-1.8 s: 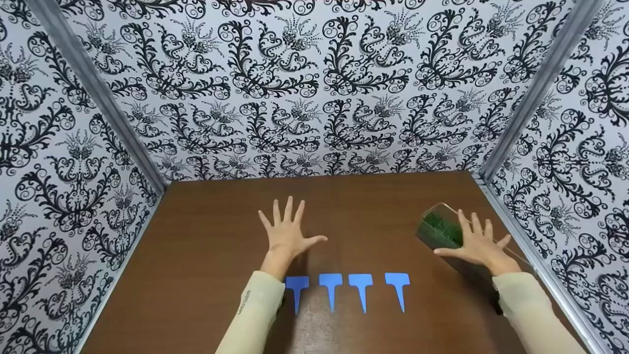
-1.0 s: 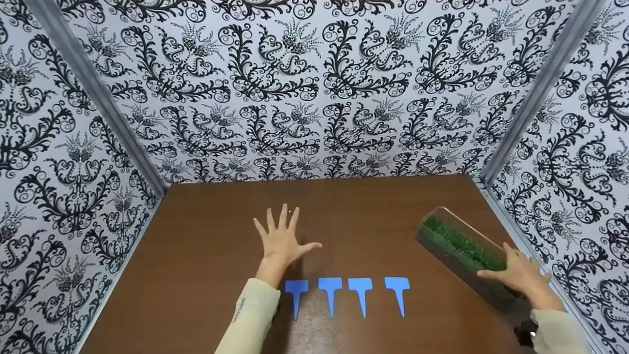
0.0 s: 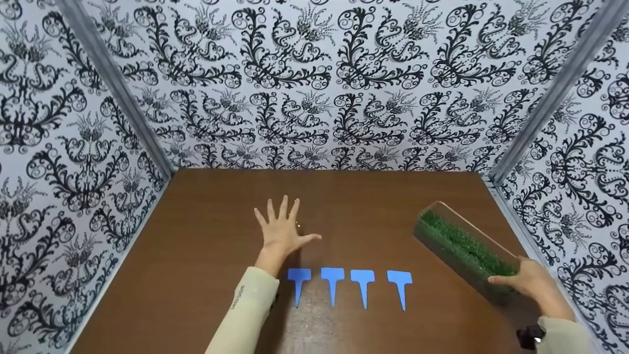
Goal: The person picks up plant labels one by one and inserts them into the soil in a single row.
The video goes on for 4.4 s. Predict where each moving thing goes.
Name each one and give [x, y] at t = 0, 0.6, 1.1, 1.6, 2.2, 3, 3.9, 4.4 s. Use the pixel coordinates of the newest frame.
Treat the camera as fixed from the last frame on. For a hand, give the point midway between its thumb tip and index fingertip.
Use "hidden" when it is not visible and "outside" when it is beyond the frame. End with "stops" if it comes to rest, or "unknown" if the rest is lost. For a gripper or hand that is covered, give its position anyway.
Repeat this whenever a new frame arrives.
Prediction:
clear rectangular planter with green grass: [471, 252] [439, 243] [408, 236] [380, 232] [360, 230] [348, 232] stops
right hand: [503, 270] [476, 256] [442, 245] [414, 236] [392, 231] [381, 231] [382, 229] [388, 230]

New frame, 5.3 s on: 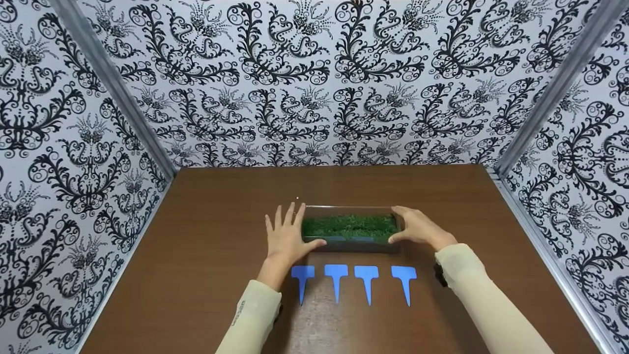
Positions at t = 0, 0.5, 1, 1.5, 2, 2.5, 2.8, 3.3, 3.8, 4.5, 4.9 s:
left hand: [317, 224] [329, 226] [346, 231] [365, 247] [378, 260] [387, 267] [393, 272] [403, 286] [407, 283] [401, 283] [398, 288]

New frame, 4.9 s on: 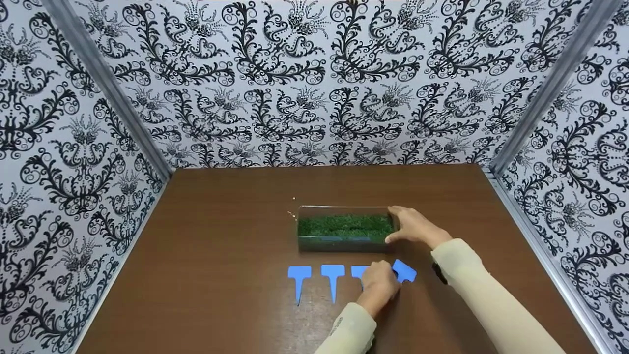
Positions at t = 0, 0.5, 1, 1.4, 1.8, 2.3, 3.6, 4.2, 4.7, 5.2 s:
blue T-shaped plant label: [403, 273] [405, 273] [405, 274] [390, 266] [379, 255] [373, 244] [370, 218] [372, 215] [380, 216] [382, 217]
left hand: [395, 287] [397, 289] [400, 288] [388, 276] [377, 266] [371, 256] [368, 228] [374, 222] [381, 222] [381, 223]

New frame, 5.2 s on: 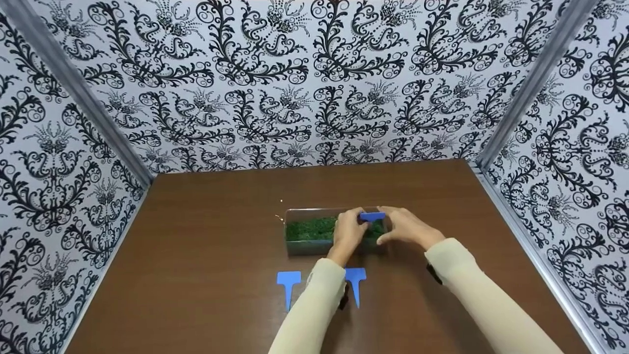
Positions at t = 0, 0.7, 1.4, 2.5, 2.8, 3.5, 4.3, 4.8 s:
left hand: [370, 224] [371, 226] [370, 228] [370, 226] [370, 223] [361, 222] [354, 223] [353, 229]

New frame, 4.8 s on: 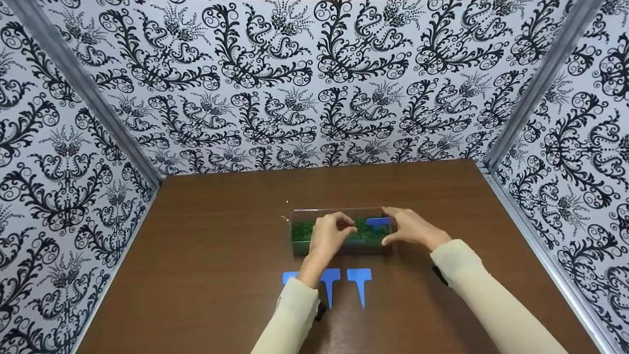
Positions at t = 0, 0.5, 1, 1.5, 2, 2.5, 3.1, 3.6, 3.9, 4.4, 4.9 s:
left hand: [357, 229] [355, 238] [360, 256] [360, 273] [360, 285] [362, 282] [360, 289] [359, 289] [362, 293] [366, 294] [366, 284]

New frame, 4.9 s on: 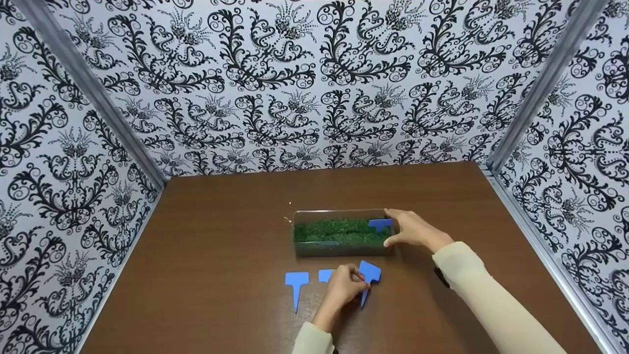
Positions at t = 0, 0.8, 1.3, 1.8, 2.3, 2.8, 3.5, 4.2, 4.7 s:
blue T-shaped plant label: [369, 274] [364, 256] [353, 236] [345, 219] [352, 215] [358, 222] stops
left hand: [368, 286] [357, 267] [351, 247] [348, 225] [356, 220] [360, 226] [355, 229] stops

